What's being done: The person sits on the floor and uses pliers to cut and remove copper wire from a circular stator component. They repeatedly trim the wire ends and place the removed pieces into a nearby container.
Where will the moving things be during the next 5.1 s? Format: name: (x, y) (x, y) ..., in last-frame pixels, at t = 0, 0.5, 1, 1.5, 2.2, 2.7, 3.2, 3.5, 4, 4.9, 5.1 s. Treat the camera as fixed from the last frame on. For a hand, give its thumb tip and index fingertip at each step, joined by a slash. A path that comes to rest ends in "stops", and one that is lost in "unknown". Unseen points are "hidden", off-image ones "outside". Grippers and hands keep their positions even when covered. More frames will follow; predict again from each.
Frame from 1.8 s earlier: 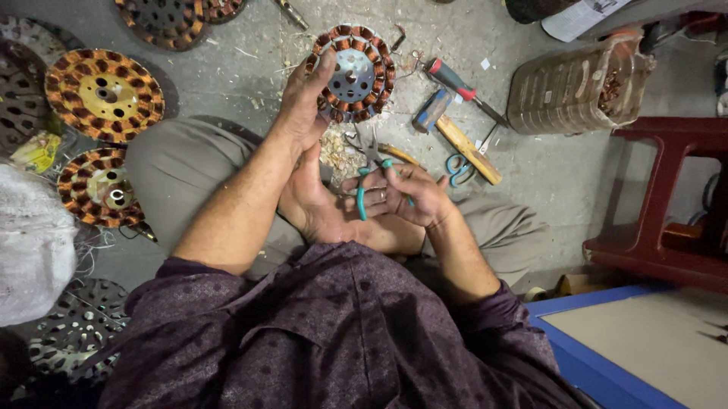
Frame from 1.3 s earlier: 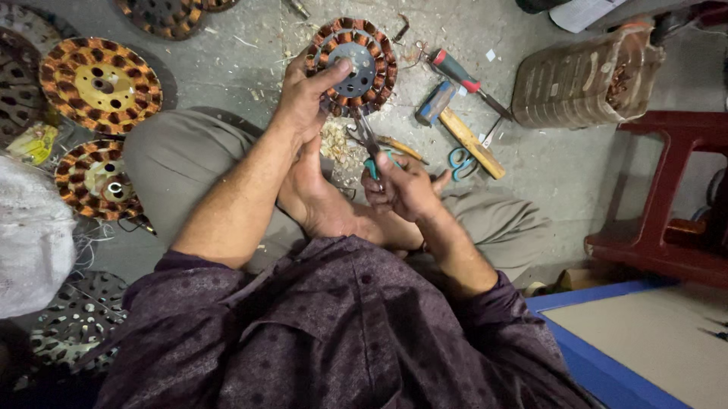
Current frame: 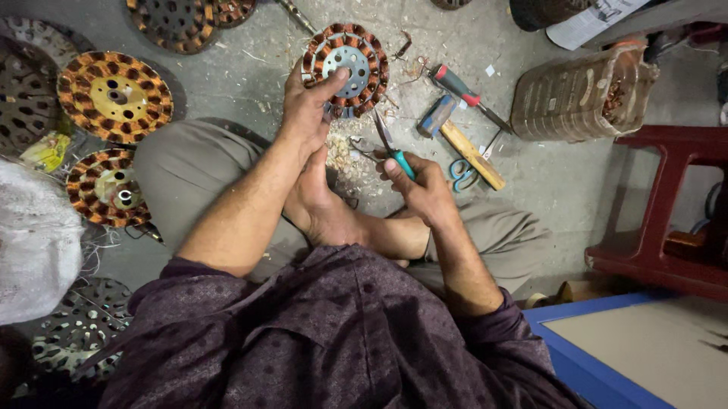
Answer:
copper-wound stator with grey center: (346, 70) (357, 81) (359, 80) (358, 79) (359, 87) (355, 84) (345, 73) (344, 71) (348, 75) (365, 100) (363, 95)
teal-handled pliers: (394, 150) (389, 159) (388, 172) (378, 169) (368, 164) (365, 157) (361, 164) (397, 156) (400, 152) (388, 180) (386, 174)
left hand: (343, 74)/(327, 51) (357, 85)/(349, 58) (357, 85)/(347, 59) (354, 84)/(347, 55) (355, 91)/(347, 62) (348, 88)/(334, 66) (342, 80)/(325, 61) (341, 77)/(328, 52) (347, 80)/(333, 54) (358, 106)/(359, 70) (361, 100)/(357, 70)
right hand: (385, 164)/(379, 155) (388, 162)/(376, 168) (398, 187)/(382, 192) (399, 164)/(376, 186) (383, 170)/(367, 185) (362, 164)/(358, 184) (369, 172)/(356, 171) (394, 172)/(386, 164) (394, 167)/(388, 165) (406, 171)/(400, 200) (395, 182)/(386, 198)

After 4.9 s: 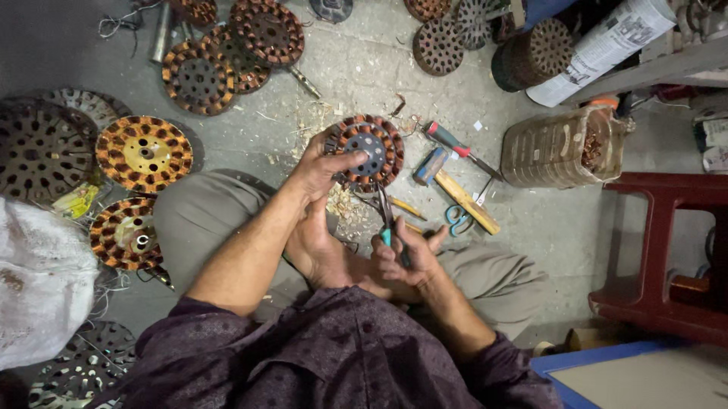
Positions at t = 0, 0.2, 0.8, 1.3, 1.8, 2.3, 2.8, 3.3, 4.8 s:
copper-wound stator with grey center: (365, 152) (363, 148) (355, 136) (354, 135) (355, 137) (360, 142) (352, 120) (348, 122) (364, 142)
teal-handled pliers: (388, 225) (387, 220) (375, 217) (378, 215) (375, 221) (376, 211) (359, 199) (396, 197) (388, 219)
left hand: (359, 157)/(360, 126) (361, 152)/(358, 126) (351, 142)/(343, 117) (350, 141)/(345, 120) (353, 142)/(350, 122) (358, 146)/(354, 123) (344, 127)/(335, 112) (347, 131)/(332, 107) (360, 150)/(354, 122)
right hand: (405, 216)/(400, 245) (395, 227)/(387, 243) (395, 223)/(366, 235) (400, 208)/(389, 238) (395, 217)/(373, 237) (374, 220)/(378, 238) (363, 201)/(351, 214) (389, 212)/(384, 199) (406, 210)/(403, 243)

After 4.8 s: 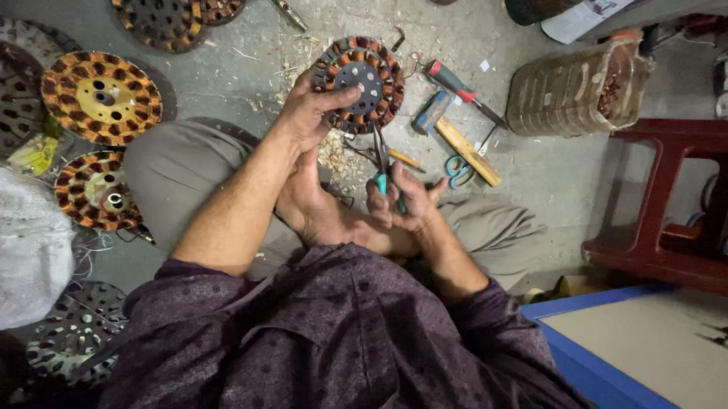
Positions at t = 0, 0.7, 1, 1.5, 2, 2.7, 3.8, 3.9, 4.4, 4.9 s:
copper-wound stator with grey center: (358, 85) (348, 71) (347, 74) (351, 55) (330, 57) (343, 69) (347, 71) (348, 71) (347, 71) (332, 58)
teal-handled pliers: (384, 172) (371, 163) (372, 157) (361, 148) (368, 161) (393, 146) (372, 174) (369, 167) (369, 158) (352, 151)
left hand: (354, 94)/(346, 62) (345, 82)/(336, 54) (344, 86)/(314, 65) (322, 72)/(339, 54) (322, 59)/(324, 50) (341, 75)/(331, 58) (342, 76)/(333, 56) (342, 75)/(329, 54) (343, 77)/(314, 54) (332, 57)/(325, 42)
right hand: (404, 161)/(400, 196) (395, 161)/(364, 183) (378, 159)/(375, 182) (367, 150)/(361, 173) (360, 174)/(356, 164) (386, 152)/(384, 153) (383, 182)/(365, 190) (387, 171)/(364, 187) (370, 162)/(372, 181) (354, 160)/(342, 168)

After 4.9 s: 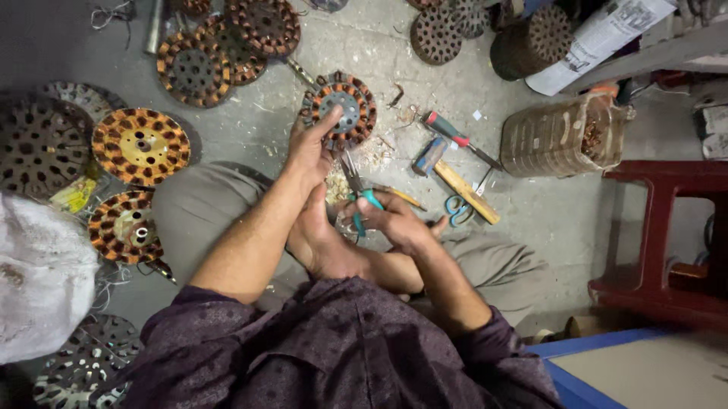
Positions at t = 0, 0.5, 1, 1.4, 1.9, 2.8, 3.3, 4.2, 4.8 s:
copper-wound stator with grey center: (339, 110) (341, 109) (348, 122) (341, 113) (346, 117) (355, 122) (355, 123) (338, 111) (355, 127)
teal-handled pliers: (357, 192) (375, 187) (366, 170) (390, 188) (395, 182) (378, 210) (380, 197) (389, 182) (391, 192)
left hand: (339, 110)/(333, 97) (343, 115)/(333, 101) (344, 124)/(327, 114) (340, 116)/(330, 101) (346, 120)/(334, 102) (350, 128)/(315, 119) (349, 131)/(326, 111) (337, 114)/(327, 100) (353, 131)/(343, 110)
right hand: (358, 201)/(347, 208) (368, 198)/(365, 202) (356, 176)/(357, 175) (380, 198)/(375, 189) (385, 190)/(382, 187) (394, 218)/(372, 229) (381, 199)/(382, 219) (382, 198)/(377, 188) (385, 196)/(385, 211)

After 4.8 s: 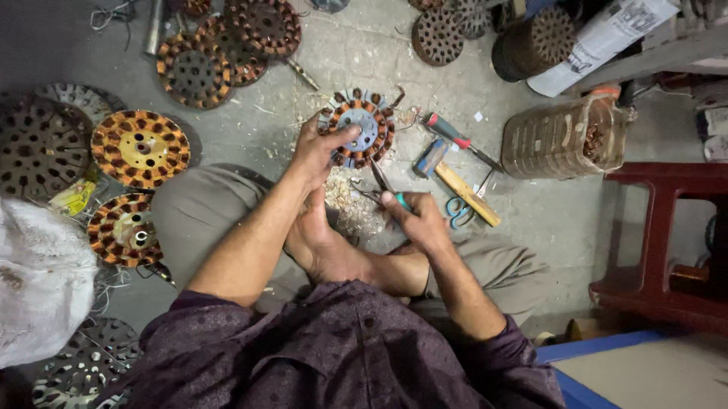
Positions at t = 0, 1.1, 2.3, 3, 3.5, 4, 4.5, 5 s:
copper-wound stator with grey center: (356, 128) (350, 120) (343, 114) (349, 119) (349, 120) (357, 126) (352, 124) (349, 120)
teal-handled pliers: (391, 193) (375, 209) (367, 204) (393, 189) (393, 190) (385, 193) (382, 199) (374, 204)
left hand: (353, 132)/(343, 111) (343, 123)/(335, 102) (336, 120)/(323, 104) (349, 120)/(341, 104) (348, 123)/(336, 105) (354, 129)/(350, 113) (346, 127)/(344, 108) (343, 123)/(342, 100)
right hand: (386, 198)/(386, 212) (395, 219)/(369, 230) (364, 218)/(352, 215) (387, 201)/(389, 206) (386, 198)/(387, 208) (385, 196)/(382, 218) (391, 206)/(383, 223) (387, 201)/(365, 218)

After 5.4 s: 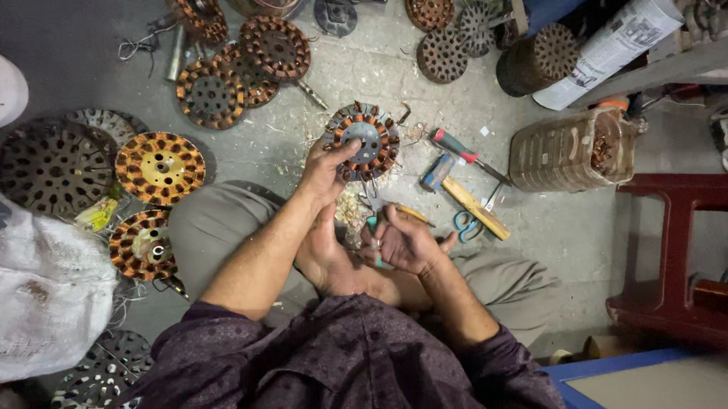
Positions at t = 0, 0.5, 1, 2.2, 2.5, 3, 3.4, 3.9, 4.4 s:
copper-wound stator with grey center: (362, 141) (356, 139) (346, 129) (355, 136) (355, 138) (341, 129) (345, 128) (349, 131) (354, 136)
teal-handled pliers: (377, 219) (374, 209) (378, 217) (381, 210) (381, 208) (381, 213) (386, 201) (379, 199) (375, 200)
left hand: (354, 146)/(345, 132) (351, 142)/(348, 127) (344, 135)/(338, 117) (352, 140)/(349, 125) (356, 143)/(351, 126) (341, 130)/(335, 117) (342, 131)/(332, 117) (351, 138)/(340, 122) (354, 142)/(343, 125)
right hand: (397, 206)/(383, 236) (368, 216)/(372, 233) (372, 231)/(365, 228) (396, 199)/(391, 229) (377, 214)/(381, 230) (372, 225)/(370, 223) (381, 216)/(375, 209) (370, 203)/(370, 204) (377, 201)/(376, 224)

